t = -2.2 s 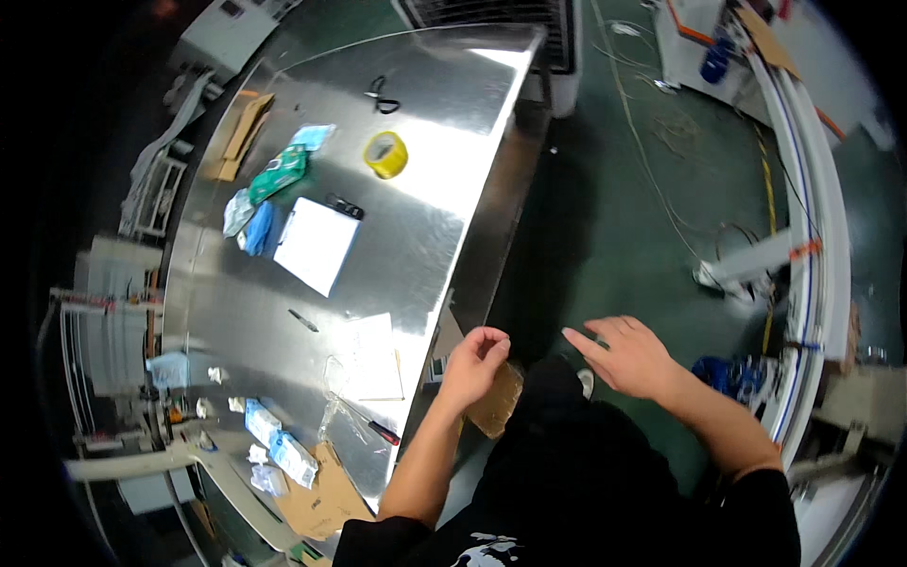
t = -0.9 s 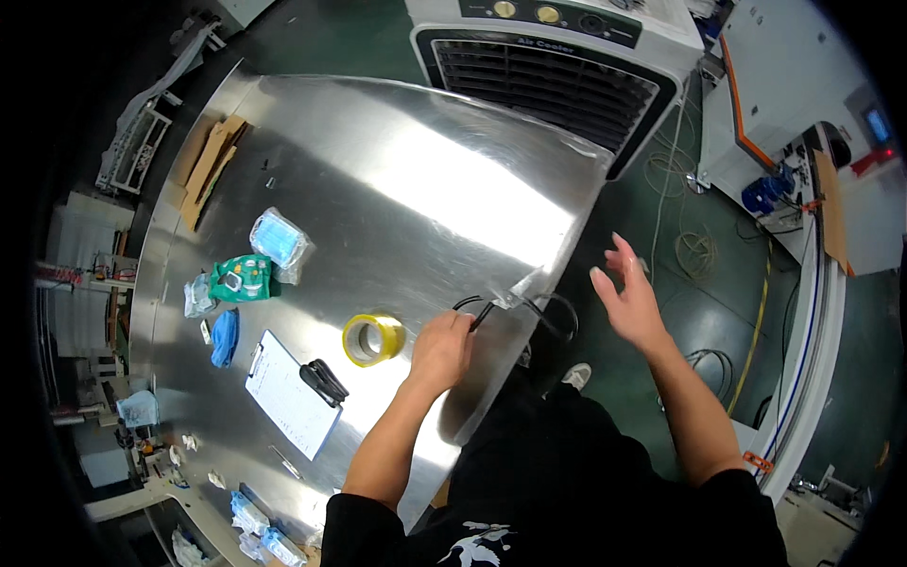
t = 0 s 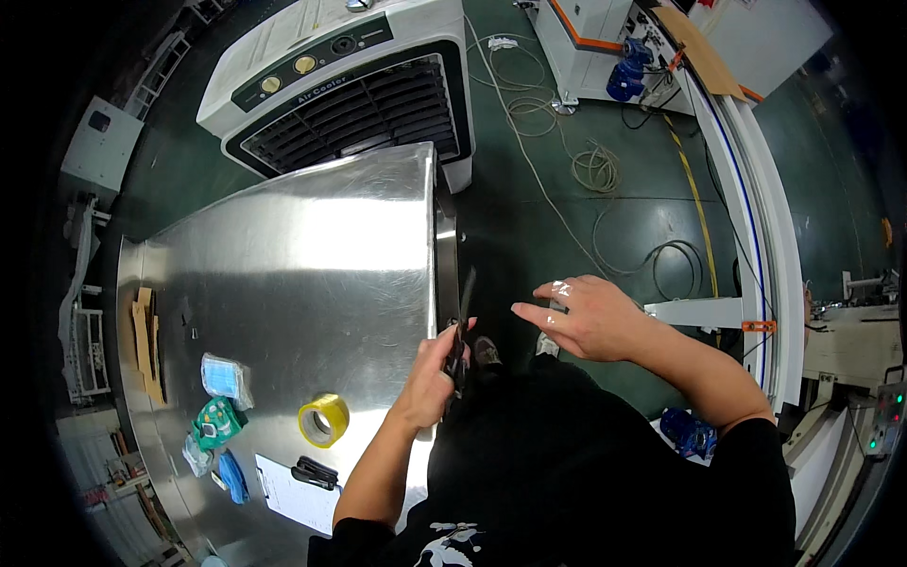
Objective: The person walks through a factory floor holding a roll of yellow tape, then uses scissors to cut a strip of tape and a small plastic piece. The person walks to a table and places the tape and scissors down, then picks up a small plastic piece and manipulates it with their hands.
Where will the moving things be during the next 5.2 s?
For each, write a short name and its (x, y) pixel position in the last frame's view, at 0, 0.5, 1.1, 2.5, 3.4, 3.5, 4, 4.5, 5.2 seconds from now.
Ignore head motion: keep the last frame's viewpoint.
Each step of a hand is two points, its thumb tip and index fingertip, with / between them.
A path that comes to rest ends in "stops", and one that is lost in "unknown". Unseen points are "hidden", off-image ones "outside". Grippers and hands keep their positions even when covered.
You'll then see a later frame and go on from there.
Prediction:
black-handled scissors: (459, 340) (438, 361) (436, 368) (439, 381) (440, 381) (441, 382) (440, 389) (443, 386) (414, 300)
strip of clear tape: (557, 301) (560, 322) (548, 323) (543, 355) (529, 351) (529, 351) (522, 350) (521, 352) (518, 302)
left hand: (474, 376)/(470, 326) (413, 402)/(443, 349) (428, 443)/(451, 365) (445, 437)/(465, 385) (449, 420)/(462, 388) (450, 420)/(462, 389) (453, 419)/(456, 401) (458, 421)/(453, 404) (438, 325)/(431, 295)
right hand: (553, 331)/(518, 308) (567, 331)/(515, 347) (559, 336)/(508, 353) (548, 364)/(493, 382) (546, 388)/(498, 405) (550, 382)/(500, 402) (544, 376)/(515, 394) (546, 379)/(507, 395) (510, 355)/(489, 262)

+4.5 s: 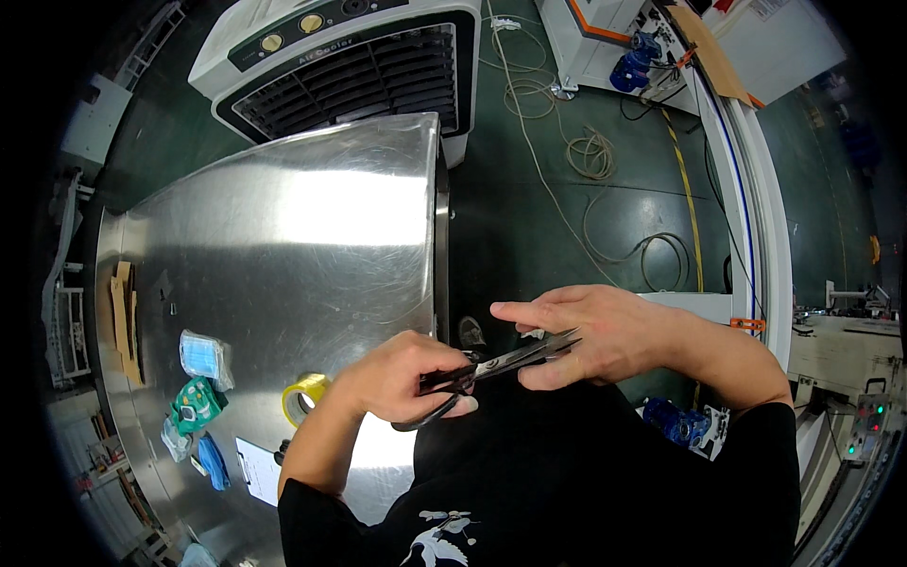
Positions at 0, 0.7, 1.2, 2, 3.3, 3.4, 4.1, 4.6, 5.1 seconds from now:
black-handled scissors: (472, 373) (430, 275) (346, 288) (344, 304) (352, 302) (353, 303) (384, 354) (406, 379) (410, 390)
strip of clear tape: (539, 336) (536, 283) (530, 291) (527, 294) (451, 335) (447, 332) (464, 318) (478, 324) (477, 335)
left hand: (468, 408)/(461, 389) (443, 304)/(435, 271) (368, 309)/(358, 305) (506, 305)/(508, 308) (356, 314)/(337, 313) (357, 313)/(340, 315) (404, 379)/(400, 355) (417, 435)/(399, 371) (421, 440)/(417, 385)
right hand: (561, 365)/(526, 381) (526, 339)/(504, 239) (515, 333)/(493, 242) (557, 255)/(488, 251) (454, 359)/(427, 349) (451, 353)/(418, 342) (470, 333)/(433, 324) (487, 353)/(457, 353) (490, 363)/(457, 369)

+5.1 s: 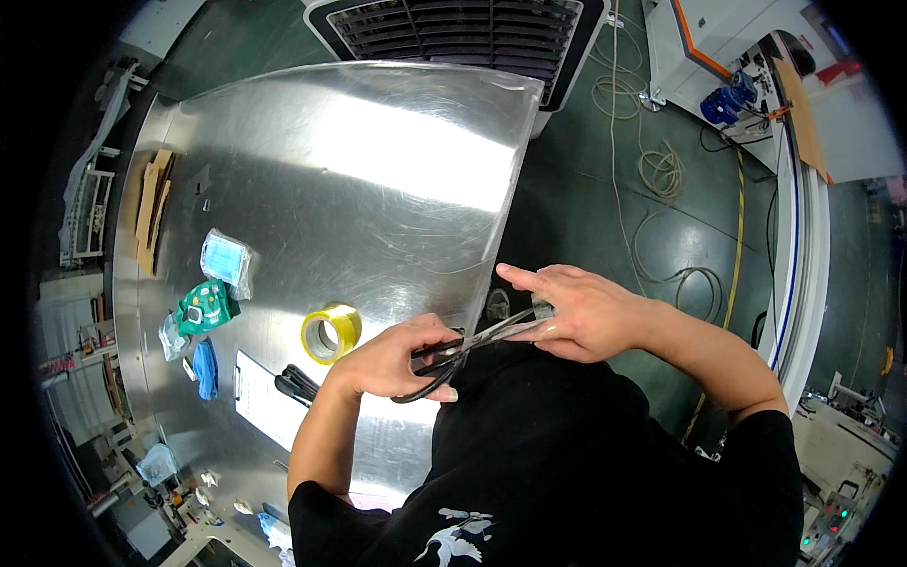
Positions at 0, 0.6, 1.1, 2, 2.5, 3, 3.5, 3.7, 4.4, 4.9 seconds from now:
black-handled scissors: (459, 349) (463, 358) (467, 363) (398, 284) stops
strip of clear tape: (543, 312) (541, 332) (541, 334) (563, 360) (603, 359) (588, 323) (599, 309) (597, 309) (591, 311) (615, 352)
left hand: (452, 403)/(463, 345) (461, 404)/(468, 366) (465, 412)/(464, 362) (524, 348)/(543, 325) (552, 350)/(565, 341) (567, 337)/(569, 333) (577, 329)/(582, 328) (582, 331)/(586, 329) (573, 328)/(575, 325) (583, 317)/(591, 320)
right hand: (546, 344)/(514, 340) (542, 358)/(507, 357) (543, 363)/(507, 362) (538, 399)/(506, 388) (571, 425)/(527, 363) (596, 381)/(556, 269) (587, 358)/(575, 249) (576, 359)/(570, 251) (563, 364)/(561, 268) (599, 357)/(589, 327)

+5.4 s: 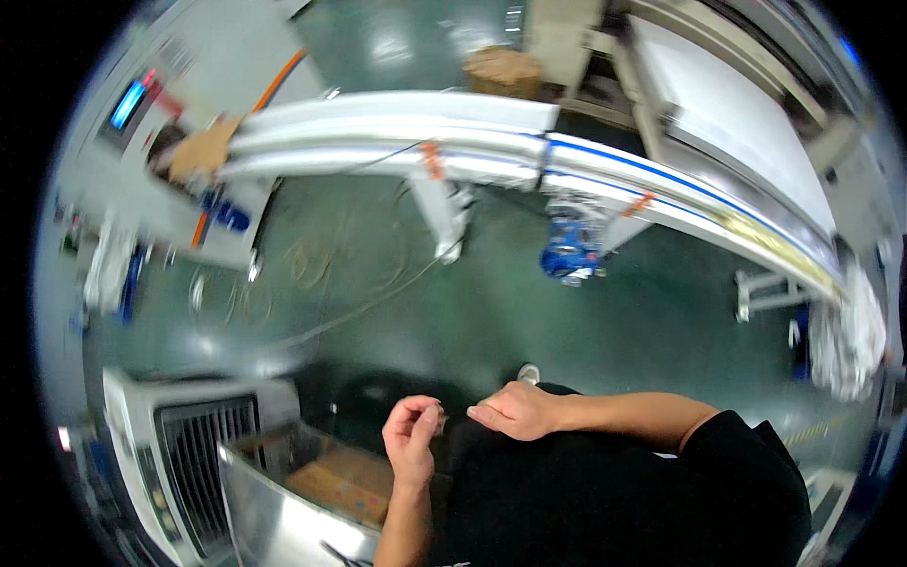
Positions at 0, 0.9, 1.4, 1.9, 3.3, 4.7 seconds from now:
stack of white pleated material: (709, 149) (709, 149) (709, 149) (709, 149) (709, 149) (740, 205)
left hand: (430, 409)/(431, 403) (732, 238)/(732, 238) (773, 215)/(771, 213) (771, 211)/(766, 210) (683, 133)/(685, 117) (649, 123)/(646, 123)
right hand: (472, 415)/(497, 422) (748, 267)/(746, 288) (782, 225)/(788, 236) (784, 209)/(772, 198) (687, 116)/(686, 117) (807, 205)/(805, 214)

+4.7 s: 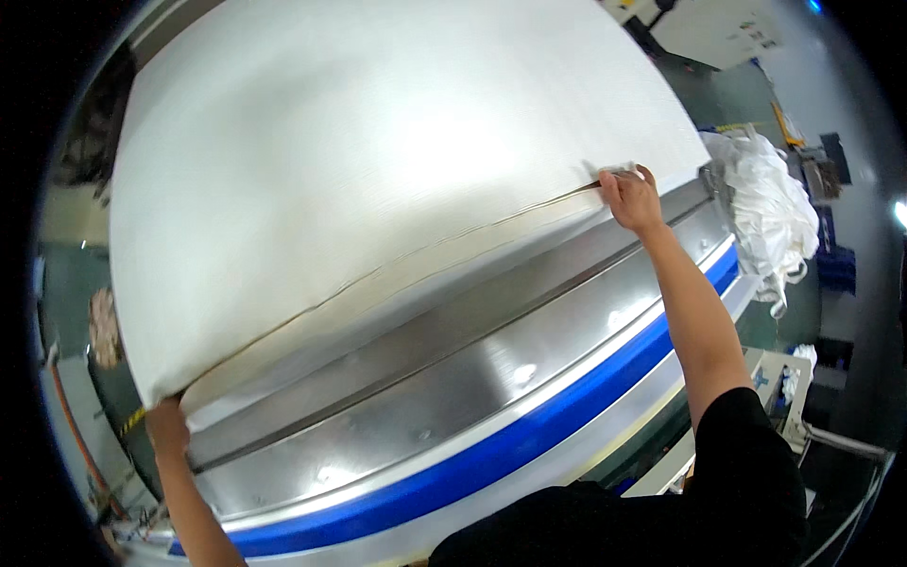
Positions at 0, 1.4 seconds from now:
stack of white pleated material: (418, 269) (492, 335)
left hand: (172, 414)/(174, 401) (149, 506)/(150, 479)
right hand: (604, 175)/(606, 186) (759, 187)/(748, 172)

